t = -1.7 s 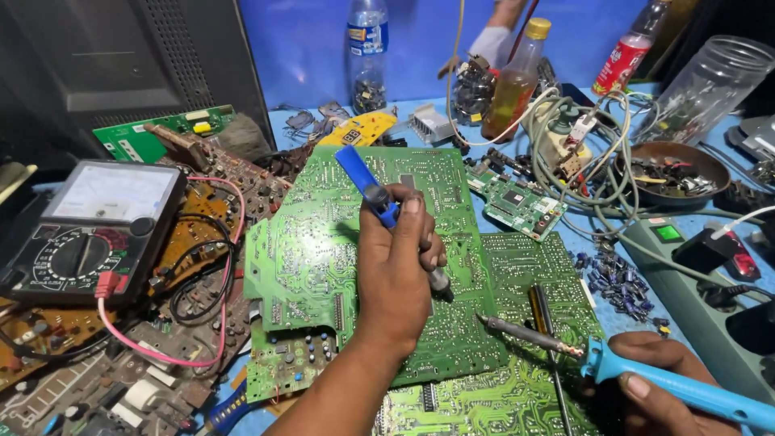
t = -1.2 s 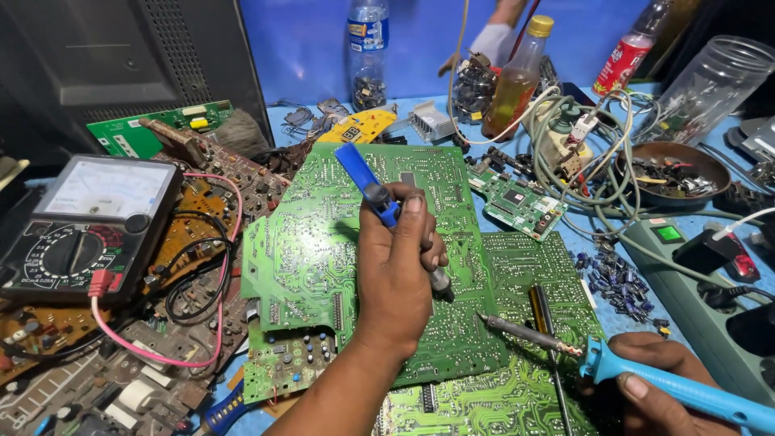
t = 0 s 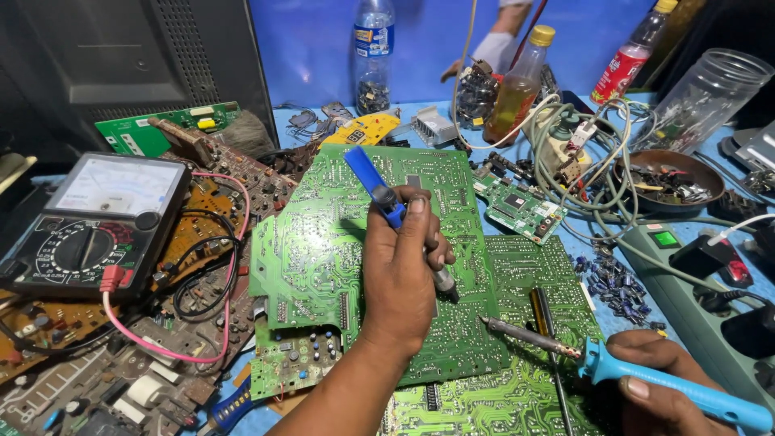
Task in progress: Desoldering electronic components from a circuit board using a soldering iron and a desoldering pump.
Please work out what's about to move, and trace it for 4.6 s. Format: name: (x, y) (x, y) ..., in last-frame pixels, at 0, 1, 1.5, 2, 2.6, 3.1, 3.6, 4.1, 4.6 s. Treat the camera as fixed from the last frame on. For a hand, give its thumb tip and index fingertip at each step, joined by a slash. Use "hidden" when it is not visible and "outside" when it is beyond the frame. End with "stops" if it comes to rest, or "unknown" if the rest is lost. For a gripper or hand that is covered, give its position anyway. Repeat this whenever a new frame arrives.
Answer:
blue and silver desoldering pump: (401, 223) (403, 224) (400, 224) (445, 234) (469, 246) (464, 243) (416, 257) stops
left hand: (420, 207)/(422, 201) (423, 209)/(425, 207) (412, 205)/(419, 202) (473, 231)/(472, 222) (502, 253)/(503, 241) (489, 243)/(493, 241) (340, 190)/(406, 263) (365, 194)/(408, 269) (380, 203)/(407, 244)
right hand: (630, 380)/(618, 353) (629, 384)/(618, 355) (630, 384)/(618, 355) (631, 389)/(621, 368) (630, 388)/(625, 375) (638, 384)/(624, 359) stops

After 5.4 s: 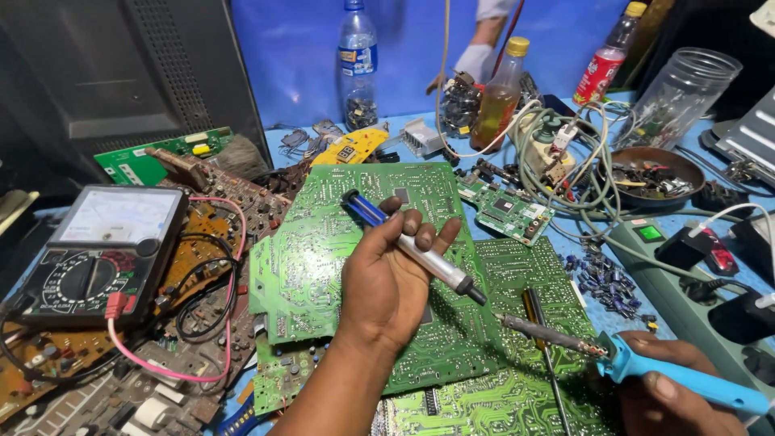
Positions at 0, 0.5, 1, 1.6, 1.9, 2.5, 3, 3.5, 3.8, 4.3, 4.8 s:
blue and silver desoldering pump: (414, 248) (417, 249) (416, 248) (420, 248) (417, 254) (410, 276) (406, 265) (449, 270) (434, 268) (439, 264) (401, 248)
light blue soldering iron: (634, 365) (626, 361) (623, 357) (612, 353) (642, 352) (627, 348) (619, 351) (625, 347) (626, 347) (625, 346) (615, 355)
left hand: (402, 217)/(397, 207) (407, 218)/(403, 207) (406, 220)/(401, 207) (413, 220)/(405, 213) (384, 210)/(405, 216) (375, 223)/(400, 230) (371, 216)/(393, 218) (458, 236)/(465, 201) (447, 228)/(458, 211) (446, 230)/(448, 197) (420, 223)/(412, 207)
right hand: (653, 379)/(635, 343) (646, 378)/(627, 345) (643, 388)/(640, 368) (629, 368)/(616, 335) (669, 366)/(645, 338) (644, 356)/(626, 334) (640, 360)/(623, 337) (645, 358)/(626, 335) (646, 356)/(626, 332) (645, 357)/(624, 333) (627, 363)/(612, 342)

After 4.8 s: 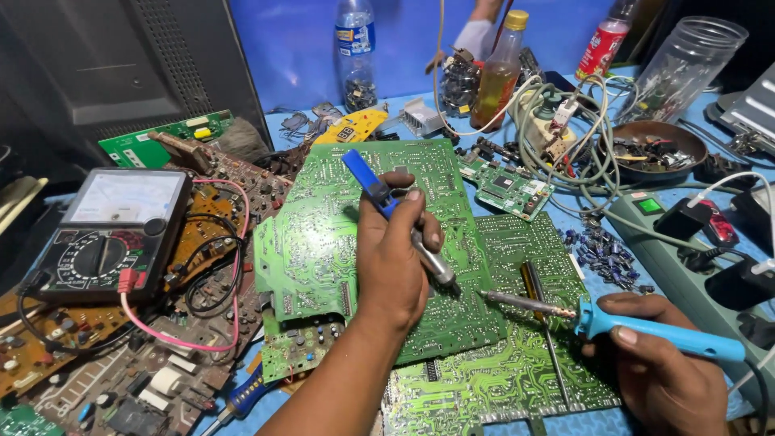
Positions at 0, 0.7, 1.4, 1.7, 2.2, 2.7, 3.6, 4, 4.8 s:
blue and silver desoldering pump: (401, 222) (402, 224) (401, 224) (401, 223) (401, 222) (403, 222) (419, 225) (434, 228) (447, 223)
left hand: (419, 196)/(411, 181) (420, 198)/(412, 185) (416, 198)/(410, 183) (418, 197)/(410, 183) (419, 198)/(411, 185) (420, 197)/(412, 186) (442, 206)/(433, 191) (461, 215)/(454, 196) (473, 214)/(472, 196)

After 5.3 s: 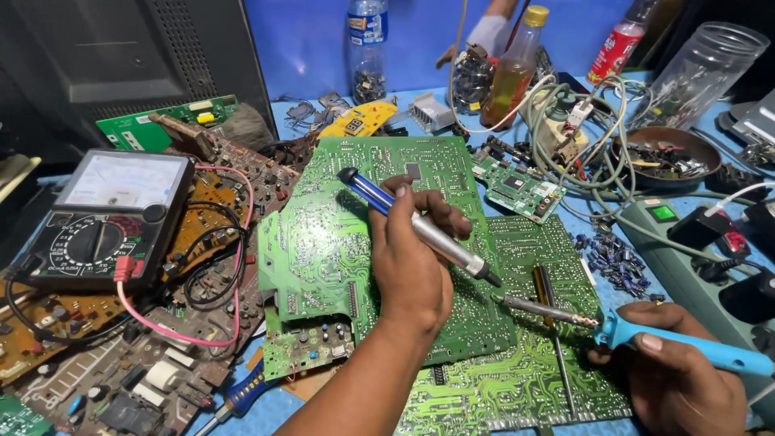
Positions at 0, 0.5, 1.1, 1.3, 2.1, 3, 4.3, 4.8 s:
blue and silver desoldering pump: (419, 226) (421, 229) (423, 229) (422, 228) (423, 229) (425, 226) (375, 313) (375, 287)
light blue soldering iron: (633, 335) (630, 336) (626, 335) (631, 330) (626, 334) (629, 338) (628, 364) (601, 323)
left hand: (405, 191)/(412, 196) (393, 189)/(413, 183) (395, 191)/(415, 182) (395, 191)/(415, 181) (398, 190)/(416, 178) (416, 189)/(421, 183) (350, 304)/(377, 334) (362, 255)/(385, 255)
right hand: (646, 338)/(629, 321) (642, 340)/(624, 323) (639, 339)/(620, 322) (649, 336)/(628, 321) (639, 337)/(622, 321) (635, 343)/(623, 333) (636, 368)/(632, 356) (603, 332)/(604, 322)

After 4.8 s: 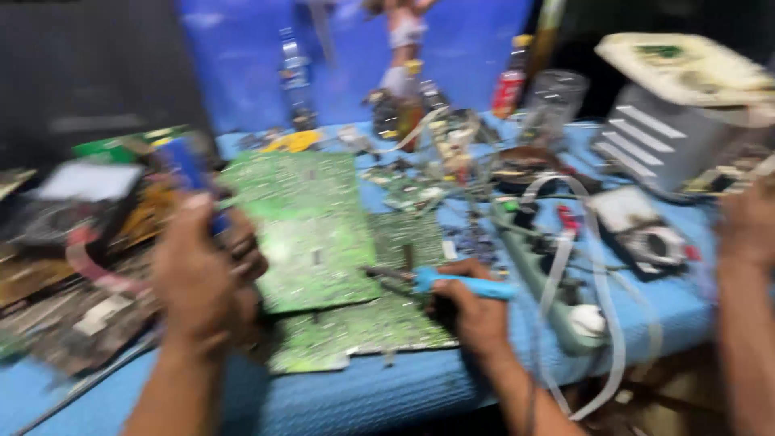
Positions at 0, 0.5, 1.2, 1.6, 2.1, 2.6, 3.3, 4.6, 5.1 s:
blue and silver desoldering pump: (216, 218) (203, 218) (236, 219) (236, 207) (195, 198) (176, 200) (246, 201) (231, 186) (198, 200)
light blue soldering iron: (438, 281) (449, 286) (459, 292) (463, 291) (460, 290) (458, 290) (465, 295) stops
left hand: (205, 198)/(222, 199) (164, 176)/(202, 187) (232, 211)/(248, 183) (234, 197)/(246, 166) (167, 182)/(226, 201) (105, 160)/(190, 219) (230, 178)/(247, 196) (235, 168)/(261, 167) (167, 165)/(203, 201)
right hand: (438, 287)/(442, 280) (451, 291)/(449, 279) (464, 296)/(462, 292) (467, 296)/(466, 287) (463, 295)/(463, 290) (462, 296)/(461, 287) (469, 297)/(466, 289) stops

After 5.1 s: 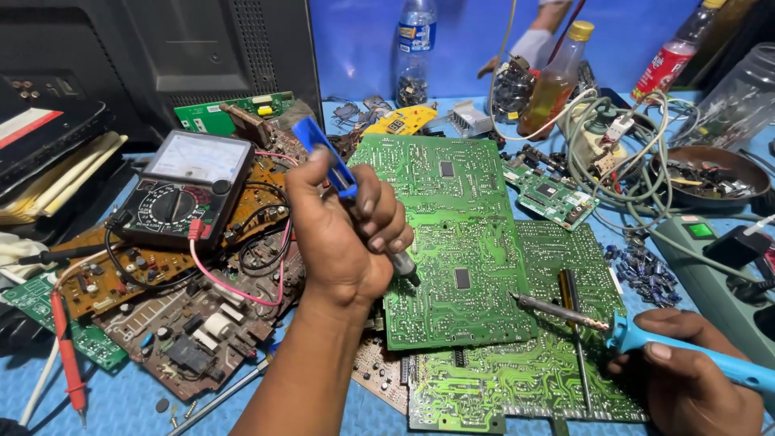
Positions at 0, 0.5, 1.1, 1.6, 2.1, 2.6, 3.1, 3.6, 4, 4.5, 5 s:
blue and silver desoldering pump: (357, 202) (378, 182) (402, 197) (436, 213) (462, 219) (498, 229) (507, 217) (448, 219) stops
light blue soldering iron: (645, 342) (646, 340) (649, 342) (652, 343) (654, 344) (652, 342) (657, 348) stops
left hand: (323, 153)/(363, 205) (366, 156)/(394, 162) (411, 176)/(420, 170) (452, 203)/(460, 203) (485, 213)/(486, 207) (530, 229)/(529, 226) (530, 216)/(532, 222) (448, 202)/(461, 208) stops
right hand: (652, 340)/(642, 331) (655, 346)/(643, 334) (657, 349)/(645, 332) (660, 349)/(649, 334) (661, 352)/(649, 336) (661, 352)/(651, 337) (657, 350)/(649, 336) (667, 345)/(654, 333) (667, 346)/(652, 332) (667, 349)/(654, 339) (666, 349)/(657, 346)

